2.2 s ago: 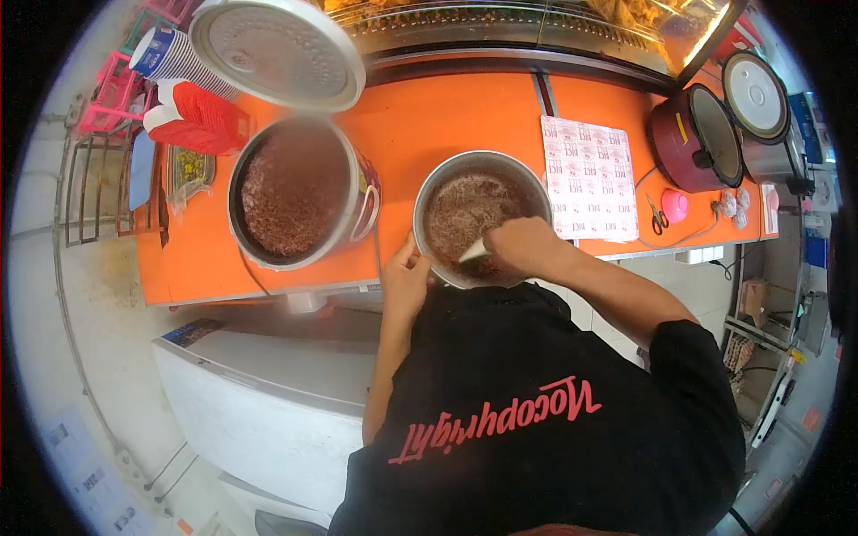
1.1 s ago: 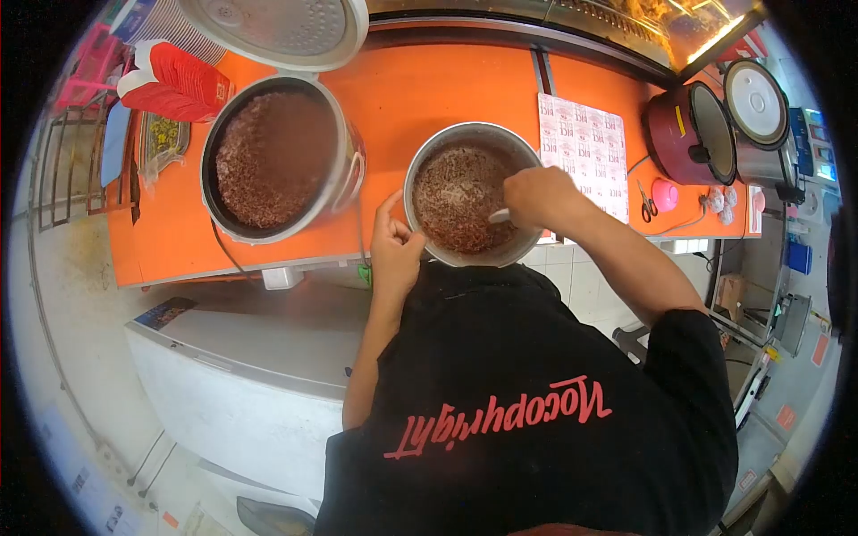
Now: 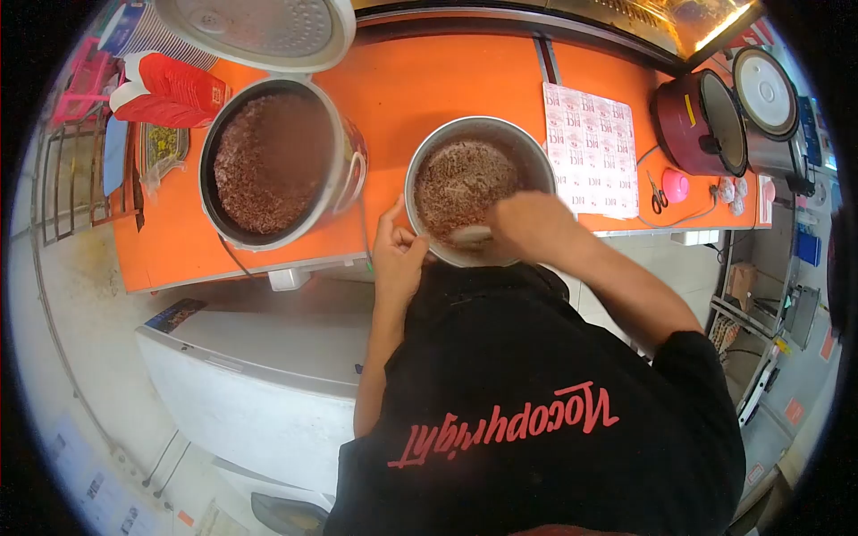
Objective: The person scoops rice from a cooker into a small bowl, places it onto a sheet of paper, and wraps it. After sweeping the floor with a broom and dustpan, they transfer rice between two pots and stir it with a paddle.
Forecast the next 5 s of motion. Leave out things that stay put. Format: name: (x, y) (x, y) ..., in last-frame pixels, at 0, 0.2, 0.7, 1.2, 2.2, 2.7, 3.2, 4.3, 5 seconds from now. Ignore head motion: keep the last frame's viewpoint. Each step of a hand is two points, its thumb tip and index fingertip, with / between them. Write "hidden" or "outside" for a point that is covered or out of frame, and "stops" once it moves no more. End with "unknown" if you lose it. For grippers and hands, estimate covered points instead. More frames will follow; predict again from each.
silver metal inner pot: (480, 192) (484, 192) (483, 193) (486, 192) (497, 194) (492, 186) (497, 187) stops
white plastic rice paddle: (472, 236) (442, 202) (450, 199) (452, 222) hidden hidden (531, 226) (496, 216) (511, 218)
left hand: (427, 237)/(404, 200) (429, 233)/(410, 195) (428, 232)/(406, 193) (429, 229)/(407, 191) (435, 222)/(417, 188) (430, 219)/(406, 188) (439, 217)/(423, 188) (437, 221)/(421, 193) (436, 224)/(424, 196)
right hand: (502, 225)/(510, 224) (471, 195)/(474, 190) (487, 196)/(488, 196) (487, 214)/(485, 207) (535, 222)/(532, 214) (537, 180)/(540, 179) (548, 210)/(550, 206) (521, 212)/(531, 210) (530, 208)/(537, 211)

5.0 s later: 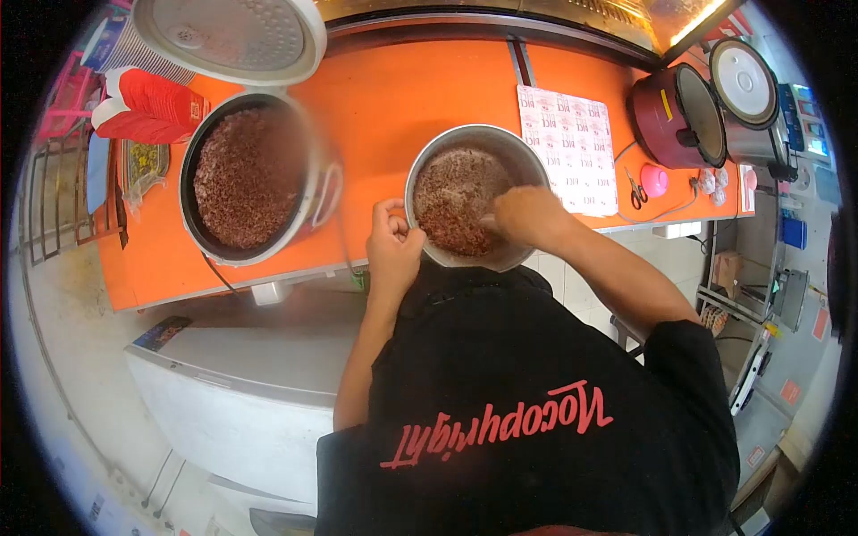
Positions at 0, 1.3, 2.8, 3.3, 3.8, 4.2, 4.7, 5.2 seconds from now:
white plastic rice paddle: (489, 222) (449, 219) (455, 214) (458, 232) (461, 231) (458, 224) (458, 216) (471, 239)
left hand: (415, 232)/(402, 205) (407, 224)/(398, 203) (402, 204)/(398, 172) (405, 210)/(400, 179) (405, 221)/(395, 190) (415, 230)/(395, 189) (411, 228)/(388, 194) (416, 229)/(397, 195)
right hand: (508, 211)/(515, 214) (477, 220)/(483, 221) (482, 197)/(477, 190) (484, 215)/(480, 215) (488, 216)/(486, 215) (487, 202)/(486, 201) (497, 201)/(495, 197) (483, 239)/(495, 231)

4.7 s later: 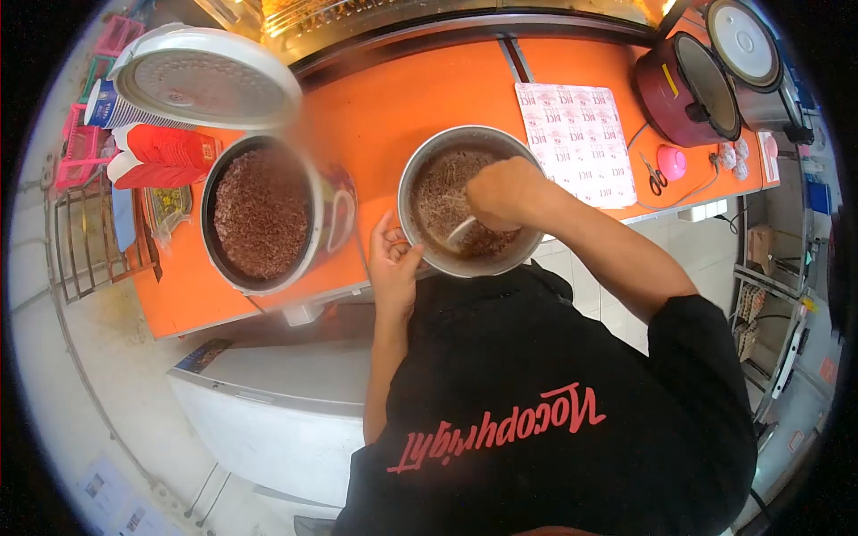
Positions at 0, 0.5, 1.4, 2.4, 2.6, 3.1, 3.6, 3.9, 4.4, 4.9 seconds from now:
silver metal inner pot: (472, 201) (479, 205) (476, 205) (479, 207) (477, 205) (481, 208) (393, 245) (221, 246) (171, 204) (176, 216)
white plastic rice paddle: (463, 229) (480, 249) (492, 191) (466, 225) (495, 181) (530, 167) (468, 171) (272, 152) (246, 163) (265, 164)
left hand: (419, 246)/(394, 214) (424, 245)/(404, 214) (426, 247)/(405, 215) (424, 246)/(409, 215) (410, 235)/(401, 225) (416, 235)/(408, 226) (343, 342)/(318, 328) (245, 350)/(221, 345) (192, 285)/(174, 284) (188, 291)/(176, 294)
right hand: (499, 209)/(498, 205) (491, 248)/(503, 239) (516, 191)/(521, 191) (499, 237)/(505, 233) (532, 208)/(531, 197) (554, 197)/(561, 192) (533, 202)/(518, 185) (331, 180)/(313, 152) (261, 169)/(236, 151) (265, 168)/(232, 153)

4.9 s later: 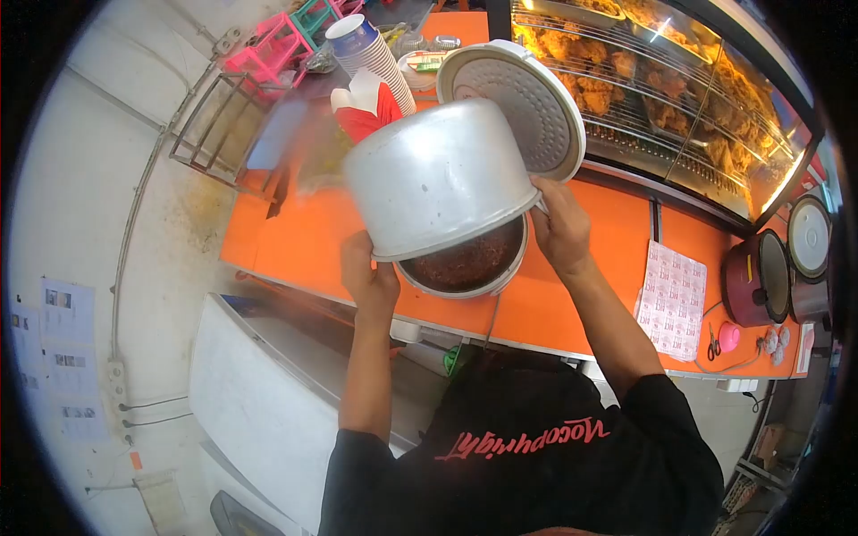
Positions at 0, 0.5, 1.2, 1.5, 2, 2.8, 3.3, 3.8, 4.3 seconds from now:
silver metal inner pot: (442, 181) (445, 176) (413, 142) (455, 165) (455, 161) (442, 159) (454, 159) (434, 152) (453, 156)
white plastic rice paddle: (540, 204) (543, 203) (496, 169) hidden hidden hidden (457, 196) (452, 193) (430, 192)
left hand: (386, 240)/(379, 233) (386, 236)/(376, 232) (384, 221)/(378, 223) (387, 230)/(384, 230) (390, 233)/(384, 228) (386, 232)/(381, 237) (397, 222)/(386, 232) stops
right hand: (530, 205)/(531, 181) (530, 196)/(548, 151) (528, 210)/(535, 184) (481, 160)/(480, 131) (456, 170)/(453, 148) (511, 218)/(511, 215) (474, 179)/(471, 165) (486, 202)/(478, 190) (460, 197)/(441, 184)

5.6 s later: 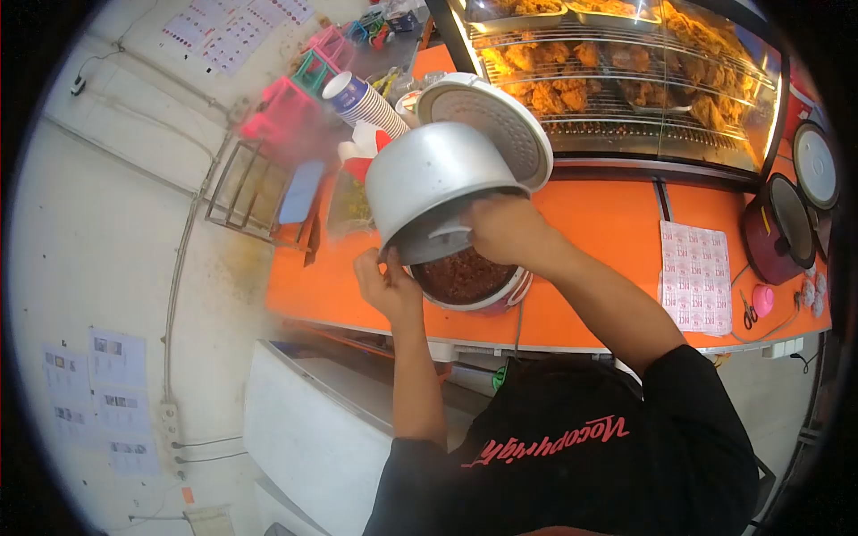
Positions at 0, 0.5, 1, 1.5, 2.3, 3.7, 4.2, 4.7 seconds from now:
silver metal inner pot: (444, 192) (428, 185) (394, 191) (392, 211) (634, 298) (625, 300) stops
white plastic rice paddle: (452, 230) (459, 216) (482, 224) (535, 201) (655, 289) (638, 261) (598, 291) (593, 313)
left hand: (391, 251)/(384, 252) (383, 253)/(376, 247) (367, 256)/(358, 260) (355, 287)/(340, 290) (598, 330)/(594, 324) (583, 316)/(578, 315) (579, 312)/(574, 311) (576, 308)/(572, 306)
right hand: (475, 223)/(468, 211) (480, 227)/(479, 218) (512, 236)/(511, 224) (570, 229)/(566, 225) (655, 311)/(656, 312) (652, 287)/(656, 272) (617, 307)/(620, 307) (613, 319)/(617, 320)

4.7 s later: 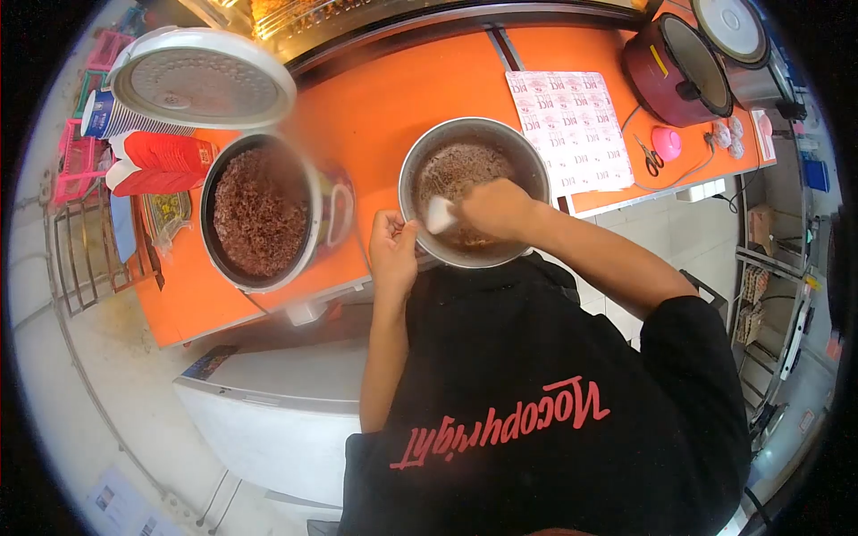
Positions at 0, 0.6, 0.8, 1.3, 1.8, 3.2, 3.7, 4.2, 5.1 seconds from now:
silver metal inner pot: (475, 192) (467, 193) (464, 195) (459, 196) (459, 197) (462, 195) (463, 193) (480, 193) (422, 214)
white plastic rice paddle: (441, 214) (469, 220) (455, 214) (480, 227) (475, 211) (504, 206) (463, 198) (443, 201) (439, 212)
left hand: (414, 220)/(407, 220) (403, 215)/(397, 205) (398, 212)/(394, 198) (392, 202)/(388, 185) (390, 194)/(387, 174) (399, 215)/(375, 193) (431, 245)/(420, 221) (431, 238)/(421, 202) (392, 308)/(352, 248)
right hand: (470, 214)/(476, 213) (497, 211)/(501, 210) (481, 212)/(487, 212) (497, 220)/(507, 218) (504, 209)/(506, 202) (524, 185)/(518, 183) (501, 190)/(506, 190) (487, 198)/(490, 196) (472, 223)/(470, 216)

